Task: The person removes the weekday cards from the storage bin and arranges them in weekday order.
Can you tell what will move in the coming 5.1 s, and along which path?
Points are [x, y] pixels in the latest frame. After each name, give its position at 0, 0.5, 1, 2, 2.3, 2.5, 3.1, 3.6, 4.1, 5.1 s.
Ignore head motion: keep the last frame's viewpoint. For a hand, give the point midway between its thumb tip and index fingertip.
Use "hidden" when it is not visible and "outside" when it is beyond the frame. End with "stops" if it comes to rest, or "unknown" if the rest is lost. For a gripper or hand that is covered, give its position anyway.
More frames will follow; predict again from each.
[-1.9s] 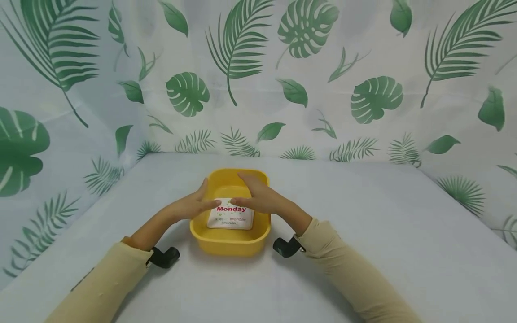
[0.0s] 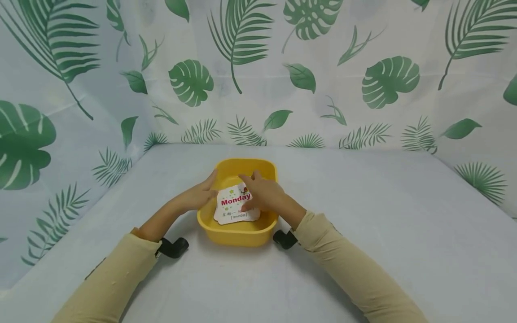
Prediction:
Monday card: [237, 203] [245, 184] [290, 164] [301, 181] [302, 186] [302, 188] [304, 192] stops
right hand: [249, 191] [263, 166] [309, 151] [317, 167] [318, 172] [319, 176] [321, 187] [321, 189] [320, 188] [270, 178]

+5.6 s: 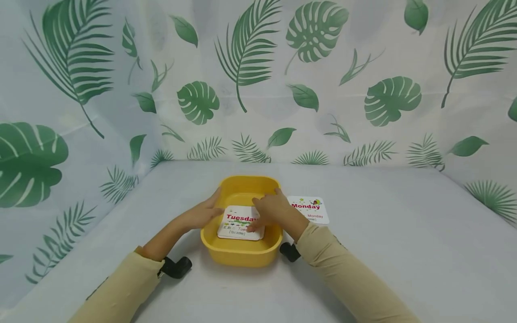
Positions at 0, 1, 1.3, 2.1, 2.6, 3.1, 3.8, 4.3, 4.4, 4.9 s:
Tuesday card: [242, 223] [242, 212] [244, 210] [299, 187] [339, 200] [355, 205] [357, 210] stops
right hand: [260, 215] [257, 201] [258, 198] [316, 168] [351, 181] [369, 189] [371, 202] [370, 206] stops

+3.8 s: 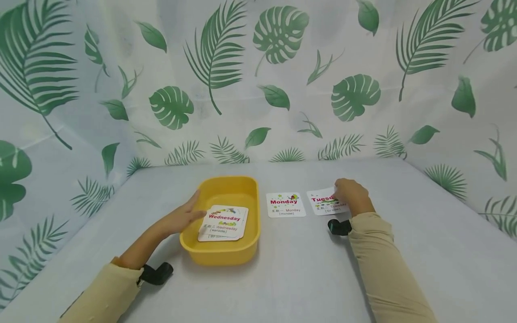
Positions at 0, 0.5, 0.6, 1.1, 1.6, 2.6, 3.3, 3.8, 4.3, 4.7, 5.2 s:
right hand: [343, 193] [342, 196] [342, 197] [342, 197] [342, 197] [343, 195] [334, 184] [302, 171] [258, 179] [238, 194] [237, 204]

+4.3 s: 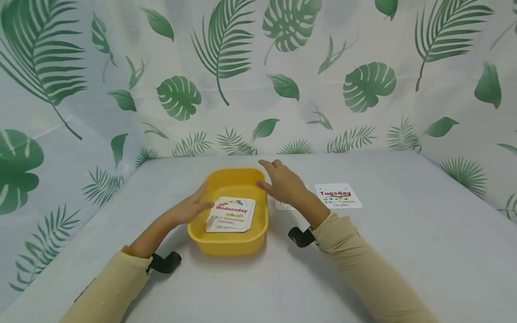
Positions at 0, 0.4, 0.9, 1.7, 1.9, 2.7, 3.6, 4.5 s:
Wednesday card: [231, 213] [231, 213] [231, 213] [230, 214] [229, 212] [230, 197] [240, 181] [347, 154]
right hand: [266, 173] [245, 188] [244, 198] [249, 211] [246, 207] [247, 189] [262, 171] [368, 144]

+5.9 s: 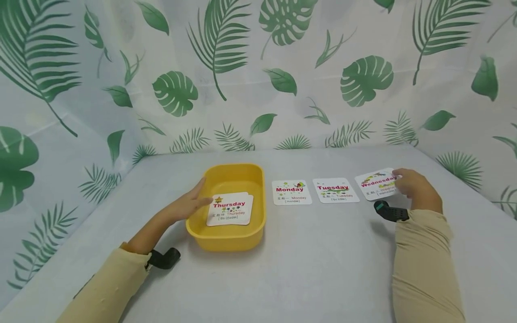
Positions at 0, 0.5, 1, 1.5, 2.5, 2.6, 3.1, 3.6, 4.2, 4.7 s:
Thursday card: [229, 209] [229, 209] [229, 209] [229, 209] [229, 209] [224, 209] [225, 208] [225, 199] [229, 181] [286, 175]

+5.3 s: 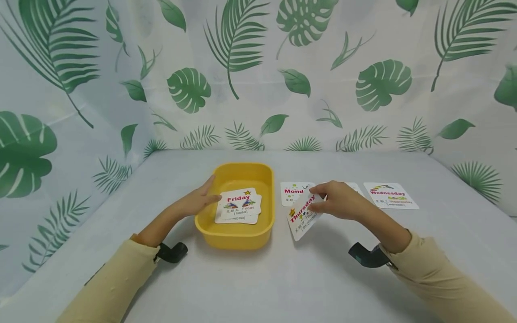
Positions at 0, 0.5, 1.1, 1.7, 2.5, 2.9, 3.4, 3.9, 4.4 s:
Thursday card: [305, 214] [306, 225] [303, 227] [305, 228] [298, 231] stops
Friday card: [239, 204] [239, 204] [239, 204] [239, 204] [239, 204] [239, 204] [235, 205] [234, 202] [239, 183]
right hand: [318, 200] [327, 226] [323, 231] [326, 233] [315, 213] [265, 177] [249, 196] [246, 189] [250, 173]

